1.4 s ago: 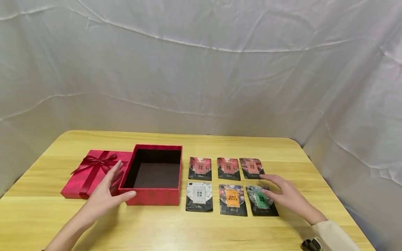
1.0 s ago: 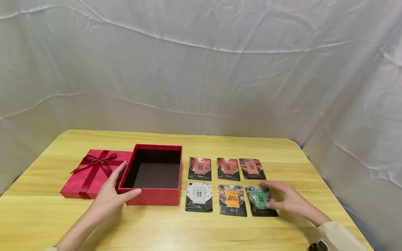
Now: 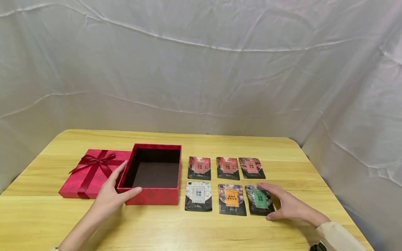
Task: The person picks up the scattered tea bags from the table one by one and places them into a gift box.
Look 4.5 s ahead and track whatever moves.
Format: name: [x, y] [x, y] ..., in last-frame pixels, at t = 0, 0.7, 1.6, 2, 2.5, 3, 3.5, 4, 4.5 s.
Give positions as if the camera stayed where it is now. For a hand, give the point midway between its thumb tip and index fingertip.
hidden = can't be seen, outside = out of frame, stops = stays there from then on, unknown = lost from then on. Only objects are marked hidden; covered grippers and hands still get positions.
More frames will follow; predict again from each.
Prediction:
green-labeled tea bag: [260, 199] [257, 195] [243, 189] [234, 186] [226, 180] [219, 168] [209, 164] [201, 164] [186, 163]
right hand: [262, 200] [259, 196] [246, 188] [238, 185] [229, 179] [222, 168] [211, 164] [204, 163] [189, 163]

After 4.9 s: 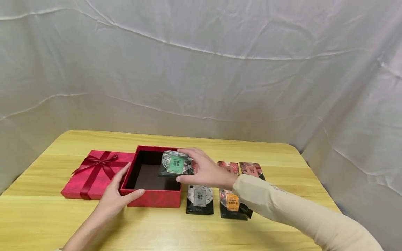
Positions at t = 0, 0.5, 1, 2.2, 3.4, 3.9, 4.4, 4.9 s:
green-labeled tea bag: [176, 165] [161, 167] [157, 168] [154, 173] [155, 181] stops
right hand: [179, 163] [163, 166] [158, 167] [153, 169] [197, 152] [225, 157] [241, 158] [250, 164]

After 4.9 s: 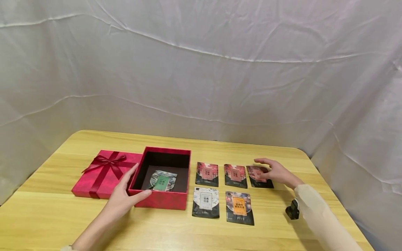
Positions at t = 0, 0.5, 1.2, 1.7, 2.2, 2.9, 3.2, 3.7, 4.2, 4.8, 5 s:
red-labeled tea bag: [259, 176] [260, 176] [260, 176] [259, 175] [259, 174] [253, 174] [251, 176] [246, 180] [237, 183] [227, 186] [222, 187]
right hand: [257, 168] [262, 174] [261, 177] [261, 176] [261, 174] [256, 174] [253, 176] [248, 180] [238, 183] [229, 186] [225, 187]

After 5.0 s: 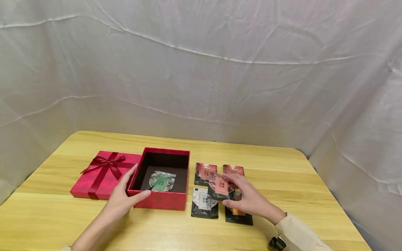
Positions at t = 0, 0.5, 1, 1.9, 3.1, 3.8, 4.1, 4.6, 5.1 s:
red-labeled tea bag: [221, 187] [214, 184] [201, 179] [181, 172] [167, 173] [163, 174] [162, 174] [164, 183] [164, 183]
right hand: [224, 187] [218, 184] [203, 181] [183, 173] [170, 173] [163, 174] [162, 175] [168, 165] [184, 160]

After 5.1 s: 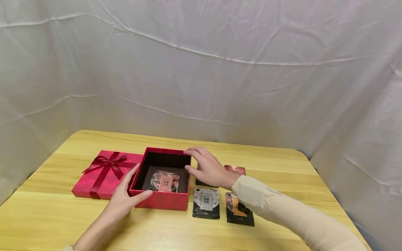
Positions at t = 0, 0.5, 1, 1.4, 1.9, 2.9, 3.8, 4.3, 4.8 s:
orange-labeled tea bag: [239, 210] [239, 210] [239, 210] [239, 210] [239, 207] [239, 208] [236, 208] [235, 206] [232, 203]
right hand: [185, 160] [207, 173] [231, 182] [237, 195] [242, 207] [242, 208] [239, 207] [237, 206] [235, 204]

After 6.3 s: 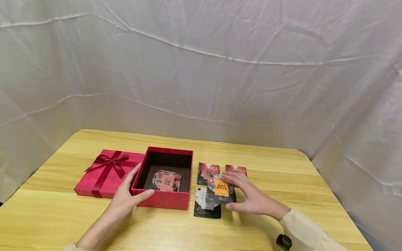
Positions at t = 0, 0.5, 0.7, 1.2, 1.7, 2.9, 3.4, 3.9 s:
orange-labeled tea bag: [221, 189] [219, 184] [217, 184] [208, 179] [201, 175] [183, 170] [176, 170] [169, 170]
right hand: [225, 190] [222, 185] [221, 184] [211, 180] [204, 176] [186, 170] [178, 169] [171, 170]

